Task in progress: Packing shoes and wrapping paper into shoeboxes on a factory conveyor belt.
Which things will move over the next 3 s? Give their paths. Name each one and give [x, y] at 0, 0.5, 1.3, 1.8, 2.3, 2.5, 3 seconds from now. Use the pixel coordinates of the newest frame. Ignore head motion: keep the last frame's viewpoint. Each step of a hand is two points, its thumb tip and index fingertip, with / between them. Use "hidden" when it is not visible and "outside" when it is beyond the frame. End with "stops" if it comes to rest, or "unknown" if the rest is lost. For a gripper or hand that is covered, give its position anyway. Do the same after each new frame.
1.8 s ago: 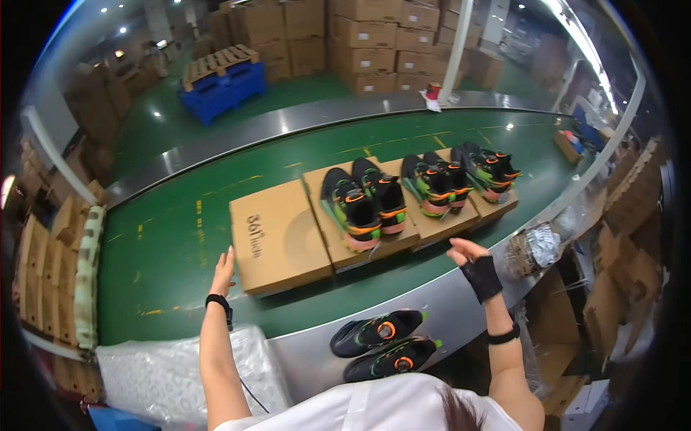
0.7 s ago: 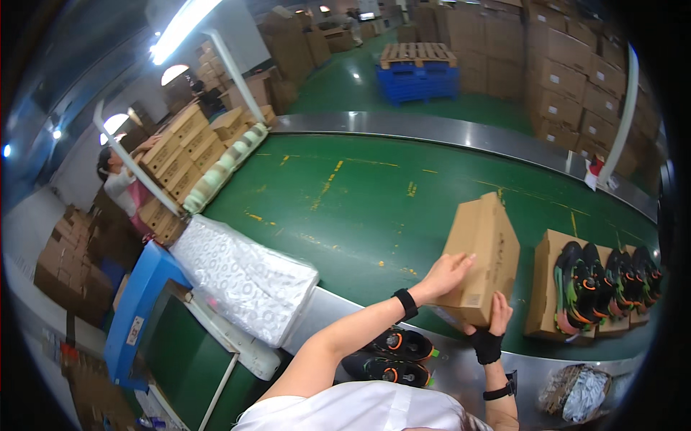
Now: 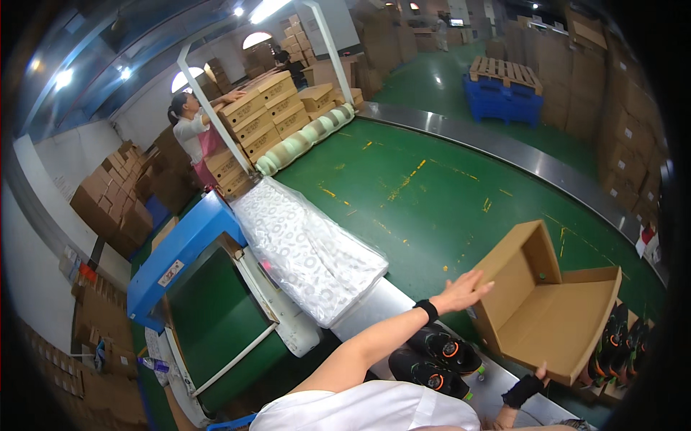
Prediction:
brown cardboard shoebox: [534, 302] [502, 285] [490, 280] stops
left hand: [487, 293]/[486, 275] [427, 276]/[423, 268] [350, 283]/[332, 264] [344, 284]/[337, 273] [353, 282]/[341, 269] [344, 281]/[339, 271] [344, 287]/[340, 286]
right hand: [546, 365]/[547, 360] [521, 322]/[521, 322] [452, 324]/[458, 317] [451, 319]/[458, 314] [444, 317]/[451, 310] [442, 317]/[448, 312] [440, 321]/[445, 311]

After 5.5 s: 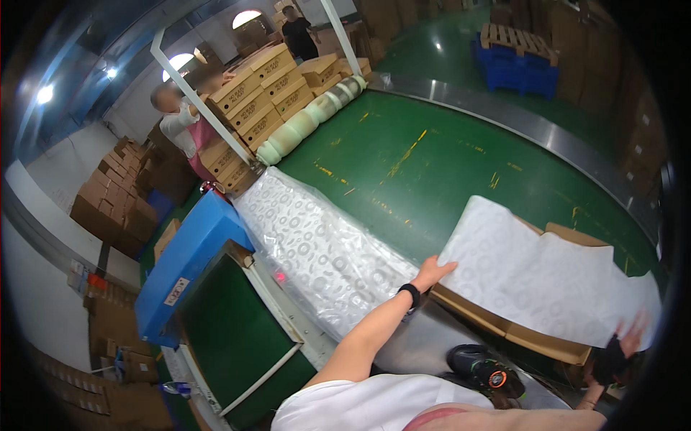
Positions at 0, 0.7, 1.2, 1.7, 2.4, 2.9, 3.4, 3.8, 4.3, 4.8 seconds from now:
brown cardboard shoebox: [507, 323] [507, 323] [507, 323] [507, 323] [507, 323] [507, 323] [507, 323] [507, 323] [559, 249] [516, 245]
black and green sneaker: [473, 392] [473, 392] [464, 390] [551, 249] [503, 280] [475, 295] [475, 295] hidden hidden hidden
black and green sneaker: [486, 372] [486, 372] [486, 372] [486, 372] [486, 372] [483, 358] [487, 354] [491, 259] [496, 253] hidden
white patterned wrapping paper sheet: [545, 278] [553, 267] [549, 252] [516, 254] [536, 253] [544, 259] [548, 251] [548, 251] [548, 251] hidden
left hand: [455, 263]/[448, 258] [472, 275]/[468, 282] [447, 263]/[456, 270] [420, 266]/[424, 272] [505, 268]/[500, 243] [487, 289]/[484, 272] [485, 362]/[507, 320] [506, 277]/[496, 264] [508, 250]/[501, 263] [446, 258]/[440, 262]
right hand: [622, 325]/[639, 314] [486, 416]/[490, 414] [484, 405]/[488, 386] [568, 276]/[564, 272] [535, 301]/[546, 277] [495, 398]/[518, 363] [501, 378]/[515, 341] [548, 315]/[568, 286] [529, 318]/[539, 308] [502, 302]/[499, 283]

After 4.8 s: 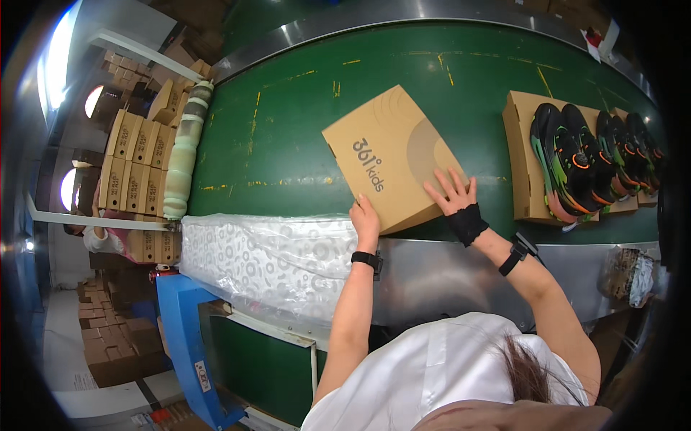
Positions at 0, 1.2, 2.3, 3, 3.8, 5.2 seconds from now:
brown cardboard shoebox: [394, 159] [287, 401] hidden hidden hidden hidden
left hand: [361, 195]/[362, 201] [278, 369]/[292, 351] [419, 286]/[394, 275] [424, 287]/[398, 277] [427, 288]/[401, 276] [433, 293]/[406, 281]

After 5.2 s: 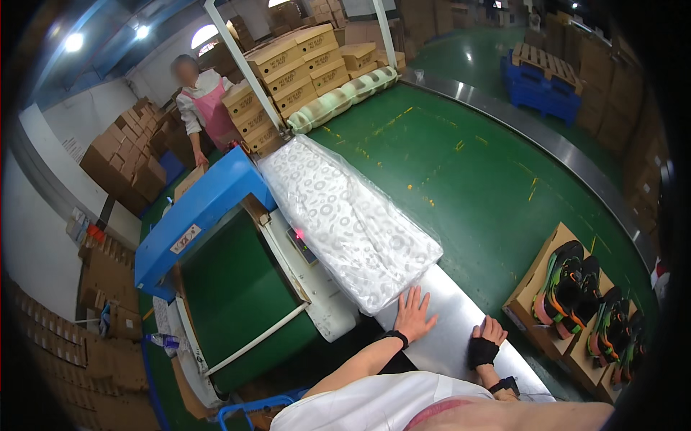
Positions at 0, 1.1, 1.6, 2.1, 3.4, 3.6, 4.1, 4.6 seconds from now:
brown cardboard shoebox: [551, 293] [551, 293] [551, 293] [551, 293] [557, 295] [568, 302] [569, 301] [554, 299]
black and green sneaker: [558, 284] [558, 284] [558, 284] [558, 284] [511, 376] [506, 371] [462, 288] [462, 288]
black and green sneaker: [584, 293] [584, 293] [584, 293] [584, 293] [468, 399] [432, 303] stops
left hand: [435, 315]/[426, 293] [436, 317]/[427, 294] [438, 317]/[430, 294] [434, 316]/[426, 292] [534, 286]/[525, 278] [549, 304]/[547, 288] [550, 293]/[547, 283] [500, 226]/[499, 228]
right hand: [478, 330]/[489, 318] [480, 331]/[492, 319] [481, 331]/[494, 319] [520, 330]/[522, 325] [501, 422]/[507, 422] [515, 412]/[521, 404] [549, 330]/[568, 325] [536, 395]/[539, 399]

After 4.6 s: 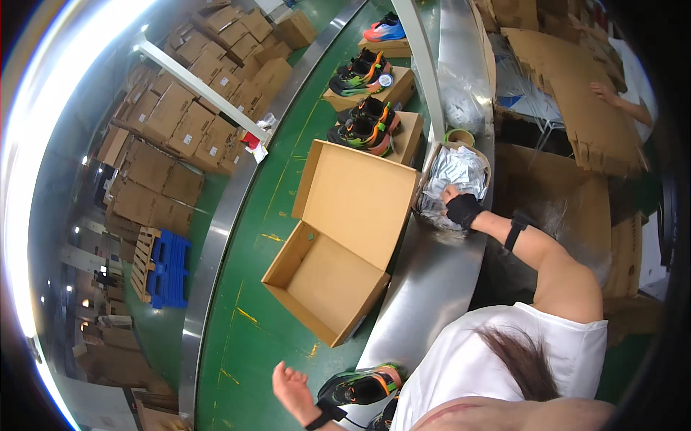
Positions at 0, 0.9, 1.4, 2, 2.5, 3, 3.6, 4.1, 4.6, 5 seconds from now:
brown cardboard shoebox: [340, 246] [340, 246] [340, 246] [340, 246] [326, 289] [314, 314] [307, 326] [302, 332] stops
small white desiccant packet: hidden hidden hidden [298, 293] [273, 368] stops
left hand: [281, 372]/[284, 370] outside outside [411, 407]/[411, 401] outside outside outside outside outside outside
right hand: [444, 205]/[446, 198] [430, 193]/[430, 192] [442, 176]/[439, 173] [348, 296]/[332, 282] [345, 342]/[341, 341] [347, 354]/[340, 358] [344, 366]/[341, 368] [350, 363]/[345, 364] stops

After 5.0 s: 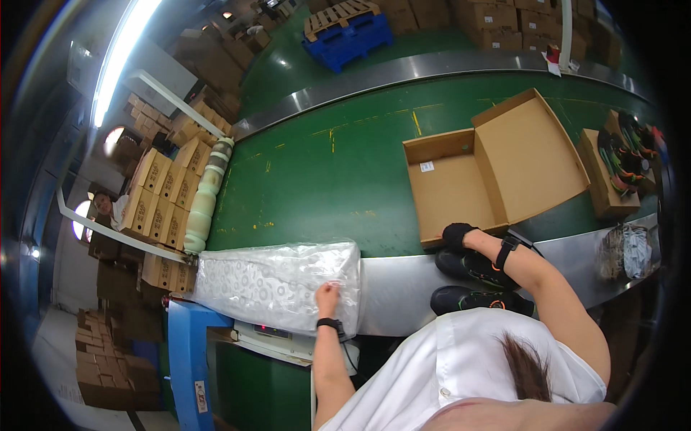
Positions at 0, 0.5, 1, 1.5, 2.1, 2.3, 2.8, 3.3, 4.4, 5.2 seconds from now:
black and green sneaker: [480, 303] [480, 303] [480, 303] [480, 303] [480, 303] [480, 303] [480, 303] [480, 303] [487, 296] [399, 196]
white patterned wrapping paper sheet: [283, 286] [309, 252] [419, 214] [477, 197] [460, 171] [453, 181] [456, 179] [445, 177] [449, 155] [423, 170]
white patterned wrapping paper sheet: hidden [309, 245] [432, 174] [513, 146] [575, 149] [562, 148] [537, 212] stops
left hand: [332, 285]/[332, 286] [290, 228]/[292, 222] [451, 184]/[436, 161] [385, 202]/[375, 220] [390, 196]/[391, 200] [389, 212]/[388, 213] [392, 229]/[391, 231] [390, 228]/[389, 231] [388, 231]/[389, 232] [409, 223]/[404, 225]
right hand: [448, 244]/[443, 240] [431, 259]/[416, 234] [528, 127]/[545, 115] [610, 138]/[623, 143] unknown

